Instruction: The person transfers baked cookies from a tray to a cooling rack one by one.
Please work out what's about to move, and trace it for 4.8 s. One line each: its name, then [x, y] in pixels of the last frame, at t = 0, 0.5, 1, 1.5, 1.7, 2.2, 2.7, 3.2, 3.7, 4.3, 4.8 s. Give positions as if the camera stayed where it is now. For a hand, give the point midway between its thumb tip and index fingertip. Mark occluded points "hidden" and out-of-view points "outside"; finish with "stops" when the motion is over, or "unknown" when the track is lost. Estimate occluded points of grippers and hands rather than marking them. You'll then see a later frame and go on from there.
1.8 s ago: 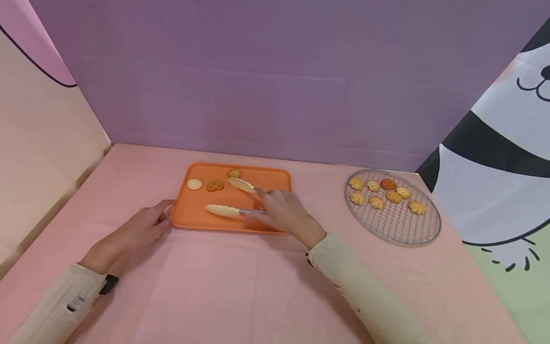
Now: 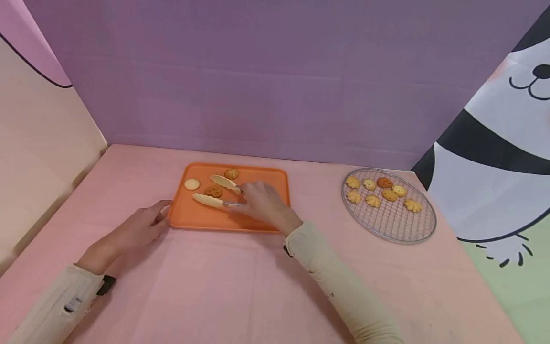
cream-tipped metal tongs: [233, 197] [242, 198] [250, 200] [260, 206] [264, 207] [279, 216] [300, 220] [322, 223] [345, 227] [375, 230] [394, 232]
brown pretzel-shaped cookie: [213, 192] [217, 190] [221, 192] [229, 196] [233, 197] [245, 205] [265, 205] [286, 208] [311, 208] [344, 207] [363, 207]
right hand: [248, 203] [257, 204] [264, 204] [274, 209] [278, 211] [291, 218] [311, 222] [332, 227] [356, 230] [386, 233] [402, 234]

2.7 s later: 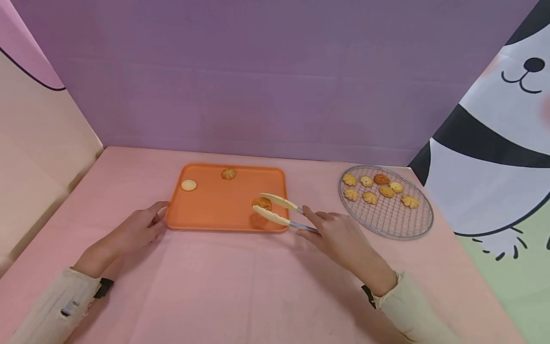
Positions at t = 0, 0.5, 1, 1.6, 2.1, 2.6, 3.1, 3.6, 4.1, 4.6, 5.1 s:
cream-tipped metal tongs: [297, 218] [319, 220] [342, 224] [372, 226] [391, 228] [392, 229] [393, 228] [391, 226] [372, 223] [346, 224] [317, 218]
brown pretzel-shaped cookie: [262, 204] [283, 206] [308, 205] [341, 204] [360, 203] [362, 206] stops
right hand: [309, 220] [329, 224] [353, 227] [384, 229] [400, 230] [401, 231] [400, 231] [398, 229] [380, 225] [355, 223] [328, 219]

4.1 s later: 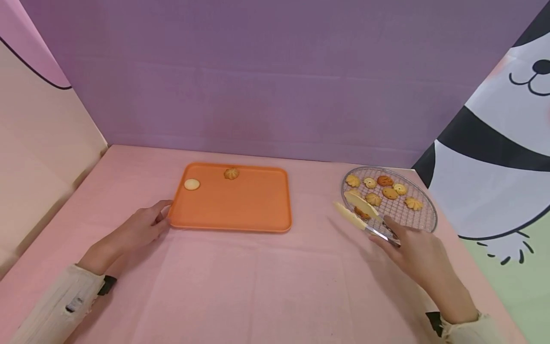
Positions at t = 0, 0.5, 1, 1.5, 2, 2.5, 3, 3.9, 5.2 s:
cream-tipped metal tongs: [375, 225] [349, 225] [320, 219] [290, 216] [266, 212] [250, 211] [233, 204] [219, 191] [236, 186]
pale round cookie: [192, 184] [192, 184] [192, 184] [192, 184] [192, 184] [192, 184] [192, 184] [192, 184] [202, 179]
right hand: [383, 227] [357, 225] [331, 221] [302, 217] [278, 213] [264, 214] [246, 207] [232, 191] [248, 190]

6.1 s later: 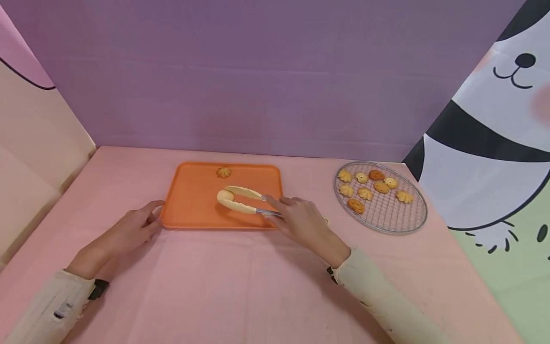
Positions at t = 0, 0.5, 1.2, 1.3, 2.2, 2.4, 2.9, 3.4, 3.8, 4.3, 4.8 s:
cream-tipped metal tongs: [263, 205] [280, 210] [310, 214] [316, 214] [377, 217] [389, 216] [409, 222] [411, 226] [410, 226] [407, 222] [391, 218]
pale round cookie: [225, 196] [241, 198] [270, 198] [276, 198] [338, 191] [351, 191] [376, 199] [378, 205] stops
right hand: [277, 207] [294, 210] [321, 216] [328, 217] [386, 220] [398, 220] [417, 225] [420, 230] [419, 230] [416, 227] [401, 220]

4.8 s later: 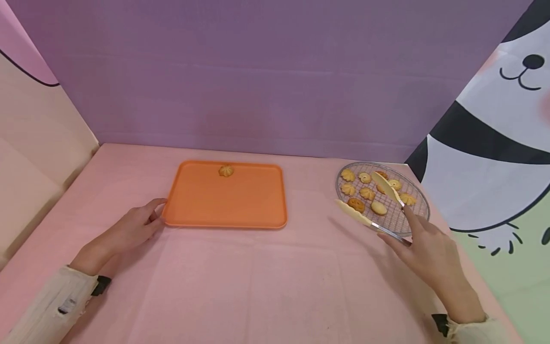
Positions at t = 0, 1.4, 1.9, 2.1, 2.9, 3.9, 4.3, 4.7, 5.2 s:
cream-tipped metal tongs: [389, 217] [295, 205] [270, 199] [263, 195] [247, 182] [245, 180] [247, 177] [244, 180] [249, 185]
golden swirl cookie: [226, 170] [226, 170] [226, 170] [226, 170] [226, 170] [221, 170] [220, 167] [213, 173] [217, 177]
right hand: [399, 219] [306, 207] [283, 201] [276, 197] [259, 186] [258, 184] [260, 178] [258, 182] [263, 187]

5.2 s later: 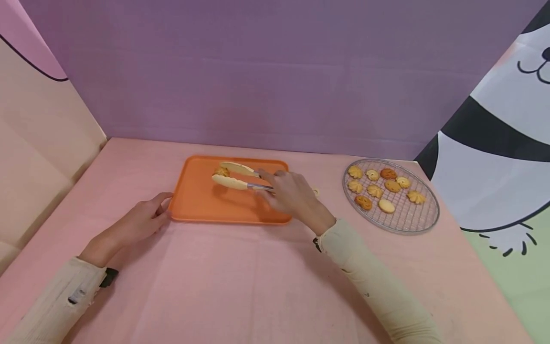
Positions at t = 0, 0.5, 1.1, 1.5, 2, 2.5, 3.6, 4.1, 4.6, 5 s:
cream-tipped metal tongs: [254, 181] [264, 184] [277, 188] [289, 194] [312, 201] [333, 206] [390, 221] [424, 232] [442, 232] [441, 232]
golden swirl cookie: [223, 172] [231, 174] [244, 179] [254, 182] [275, 186] [295, 189] [352, 197] [387, 204] [406, 206] [407, 208]
right hand: [268, 182] [278, 186] [290, 190] [302, 195] [324, 203] [345, 209] [400, 226] [433, 235] [449, 235] [450, 236]

